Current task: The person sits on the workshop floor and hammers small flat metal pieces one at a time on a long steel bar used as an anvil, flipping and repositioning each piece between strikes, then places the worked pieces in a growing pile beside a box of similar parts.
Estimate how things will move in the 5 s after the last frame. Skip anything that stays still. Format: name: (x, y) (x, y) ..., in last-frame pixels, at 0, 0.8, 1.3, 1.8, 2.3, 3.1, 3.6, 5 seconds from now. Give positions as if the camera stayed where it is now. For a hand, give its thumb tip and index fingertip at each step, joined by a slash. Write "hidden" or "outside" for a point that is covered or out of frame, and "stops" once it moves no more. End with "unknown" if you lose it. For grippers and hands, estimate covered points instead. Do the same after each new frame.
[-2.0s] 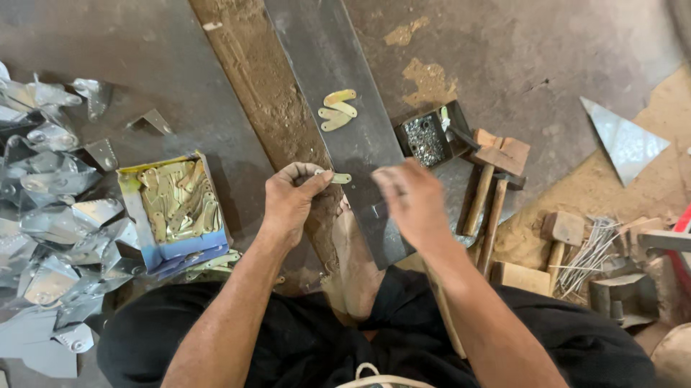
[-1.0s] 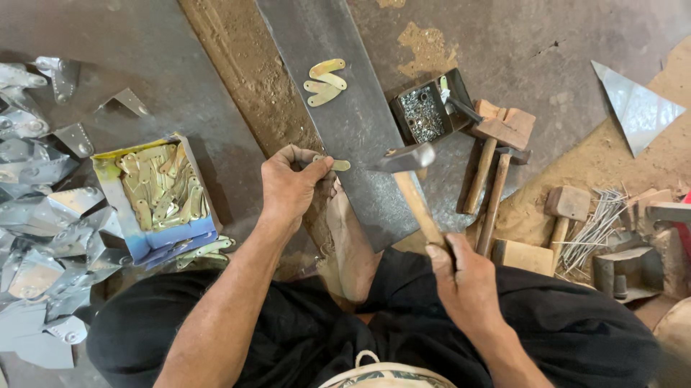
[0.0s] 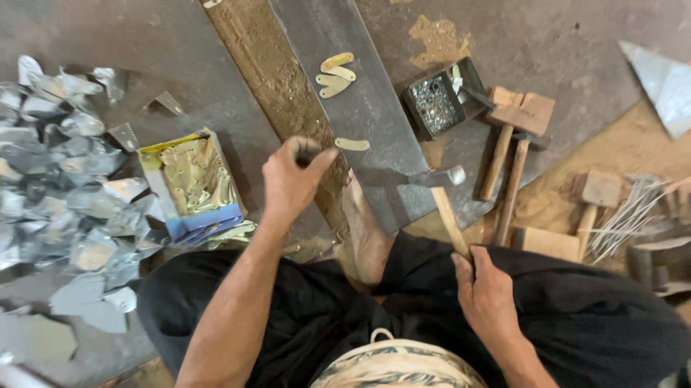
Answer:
steel hammer with light wooden handle: (452, 228) (436, 220) (440, 216) (444, 217) (419, 190) (461, 172) (422, 164) (436, 177)
small curved brass plate: hidden (303, 200) (335, 141) (334, 147) (344, 148) (346, 148) hidden (346, 154)
left hand: (332, 159)/(318, 156) (301, 203)/(295, 197) (333, 143)/(331, 147) (332, 147)/(323, 150) (345, 147)/(326, 153) (335, 153)/(324, 156) (334, 155)/(321, 162) (334, 157)/(320, 164)
right hand: (456, 258)/(465, 256) (426, 243)/(436, 235) (432, 243)/(439, 237) (435, 245)/(440, 239) (417, 213)/(426, 201) (445, 189)/(448, 188) (430, 178)/(451, 171) (426, 191)/(443, 186)

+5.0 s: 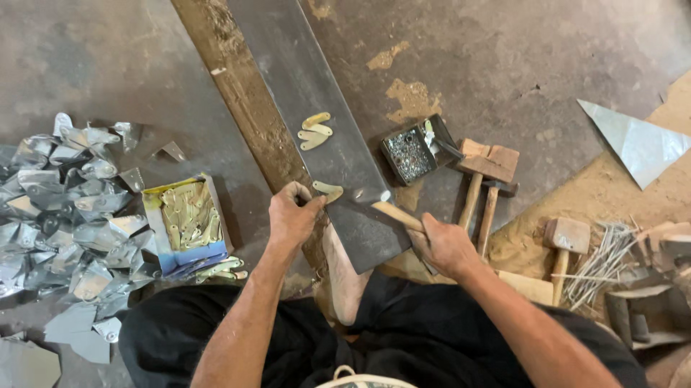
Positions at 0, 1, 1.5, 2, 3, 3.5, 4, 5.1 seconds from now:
steel hammer with light wooden handle: (408, 220) (405, 270) stops
small curved brass plate: (326, 188) (304, 137) hidden hidden hidden (303, 106) (304, 114) (304, 114)
small curved brass plate: (333, 196) (307, 142) hidden hidden hidden (306, 113) (307, 123) (307, 123)
left hand: (322, 198)/(308, 205) (306, 135)/(292, 137) (229, 253)/(228, 252) (308, 118)/(301, 110) (274, 119)/(284, 108) (281, 121)/(295, 103) (238, 151)/(231, 138) (300, 182)/(298, 175)
right hand: (407, 232)/(424, 227) (436, 261)/(430, 257) (436, 255)/(434, 246) (426, 256)/(420, 251) (402, 261)/(396, 256) (401, 260)/(395, 255) (409, 254)/(404, 250) (356, 202)/(361, 195)

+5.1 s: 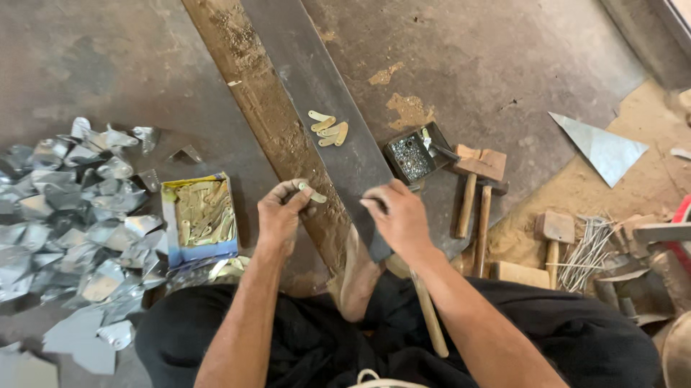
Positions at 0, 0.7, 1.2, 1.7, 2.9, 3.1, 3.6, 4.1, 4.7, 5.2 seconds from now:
steel hammer with light wooden handle: (420, 286) (412, 255) (415, 245) (399, 239) (412, 247) (396, 245) (403, 245) (393, 240) (397, 246) (394, 237)
small curved brass plate: (313, 194) (339, 193) stops
left hand: (308, 187)/(306, 181) (334, 197)/(331, 199) stops
right hand: (363, 203)/(368, 196) (411, 295)/(428, 283) (430, 289)/(429, 289) (418, 282)/(427, 274) (428, 292)/(434, 293) (413, 289)/(422, 283) (419, 288)/(428, 290) (412, 289)/(423, 285) stops

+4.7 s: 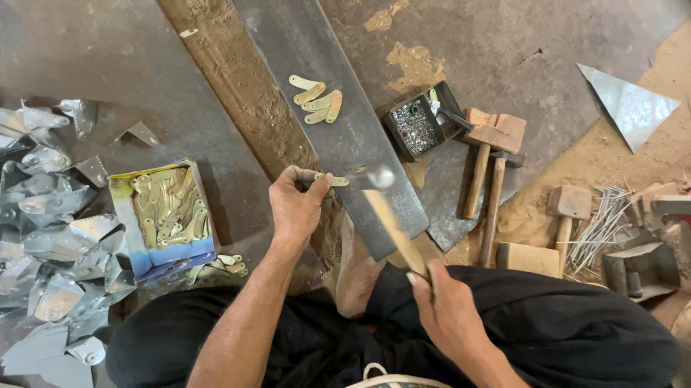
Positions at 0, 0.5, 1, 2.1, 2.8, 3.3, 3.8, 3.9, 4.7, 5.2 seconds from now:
steel hammer with light wooden handle: (401, 238) (396, 227) (424, 237) (407, 232) (418, 237) (422, 239) (422, 241) (419, 239) (410, 221) (415, 218)
small curved brass plate: hidden hidden hidden hidden (317, 186) (327, 184) (330, 185) (333, 183) stops
left hand: (329, 174)/(318, 182) (330, 173)/(320, 179) (242, 211)/(240, 207) (213, 247)/(214, 239) (305, 188)/(308, 182) (319, 186)/(317, 187) (327, 181)/(315, 189) (331, 180)/(315, 190) (339, 179)/(320, 193) (330, 174)/(316, 182)
right hand: (413, 275)/(425, 272) (416, 272)/(424, 266) (431, 275)/(433, 274) (406, 265)/(409, 269) (421, 273)/(419, 277) (426, 275)/(421, 286) (428, 280)/(428, 274) (426, 276)/(432, 269) (420, 257)/(430, 250) (426, 257)/(429, 250)

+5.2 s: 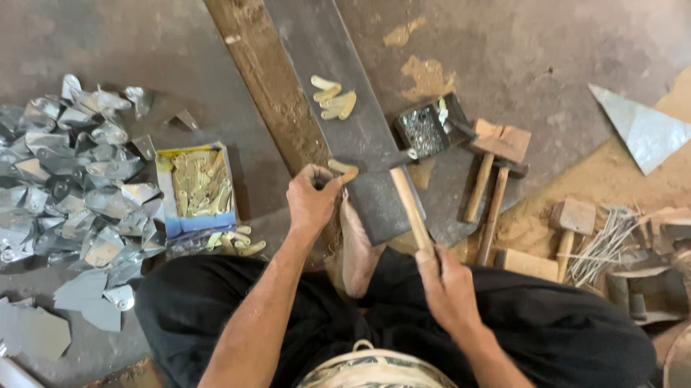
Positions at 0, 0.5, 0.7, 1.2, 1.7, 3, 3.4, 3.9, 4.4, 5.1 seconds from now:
steel hammer with light wooden handle: (416, 216) (439, 168) (409, 199) (442, 201) (417, 182) (417, 198) (417, 243) stops
small curved brass plate: (347, 177) (346, 177) (346, 176) (346, 175) (346, 179) (342, 180) (342, 125) stops
small curved brass plate: hidden hidden hidden hidden hidden hidden hidden hidden (303, 220) (341, 171)
left hand: (342, 172)/(330, 178) (337, 176)/(325, 184) (336, 179)/(323, 188) (330, 180)/(320, 187) (334, 182)/(323, 189) (329, 179)/(319, 185) (318, 125)/(305, 134) (251, 239)/(250, 240) (306, 208)/(301, 210) (333, 169)/(329, 171)
right hand: (425, 256)/(429, 252) (438, 206)/(443, 222) (424, 227)/(447, 224) (439, 223)/(449, 210) (427, 208)/(451, 207) (419, 224)/(436, 230) (470, 239)/(460, 254) (412, 302)/(402, 303) (382, 204)/(391, 199) (434, 211)/(428, 204)

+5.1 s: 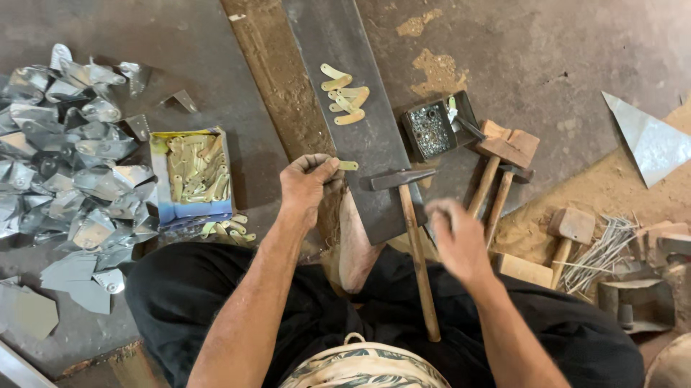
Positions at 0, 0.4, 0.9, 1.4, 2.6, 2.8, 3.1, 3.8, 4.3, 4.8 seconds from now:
steel hammer with light wooden handle: (416, 242) (426, 227) (418, 223) (426, 221) (425, 235) (426, 235) (426, 234) (428, 236) (433, 226) (420, 210)
small curved brass plate: hidden hidden hidden hidden (255, 208) (287, 210) (326, 200) (339, 170) (343, 170) (349, 169)
left hand: (335, 160)/(331, 161) (335, 162)/(330, 160) (337, 161)/(330, 162) (342, 159)/(332, 161) (259, 193)/(253, 191) (285, 219)/(283, 198) (327, 208)/(326, 207) (333, 175)/(332, 174) (336, 171)/(324, 175) (343, 173)/(327, 180)
right hand: (434, 210)/(429, 203) (432, 260)/(443, 255) (424, 253)/(433, 248) (432, 259)/(438, 253) (419, 264)/(429, 264) (419, 264)/(427, 262) (418, 266)/(427, 266) (422, 272)/(429, 274) (433, 263)/(439, 261) (420, 244)/(433, 245)

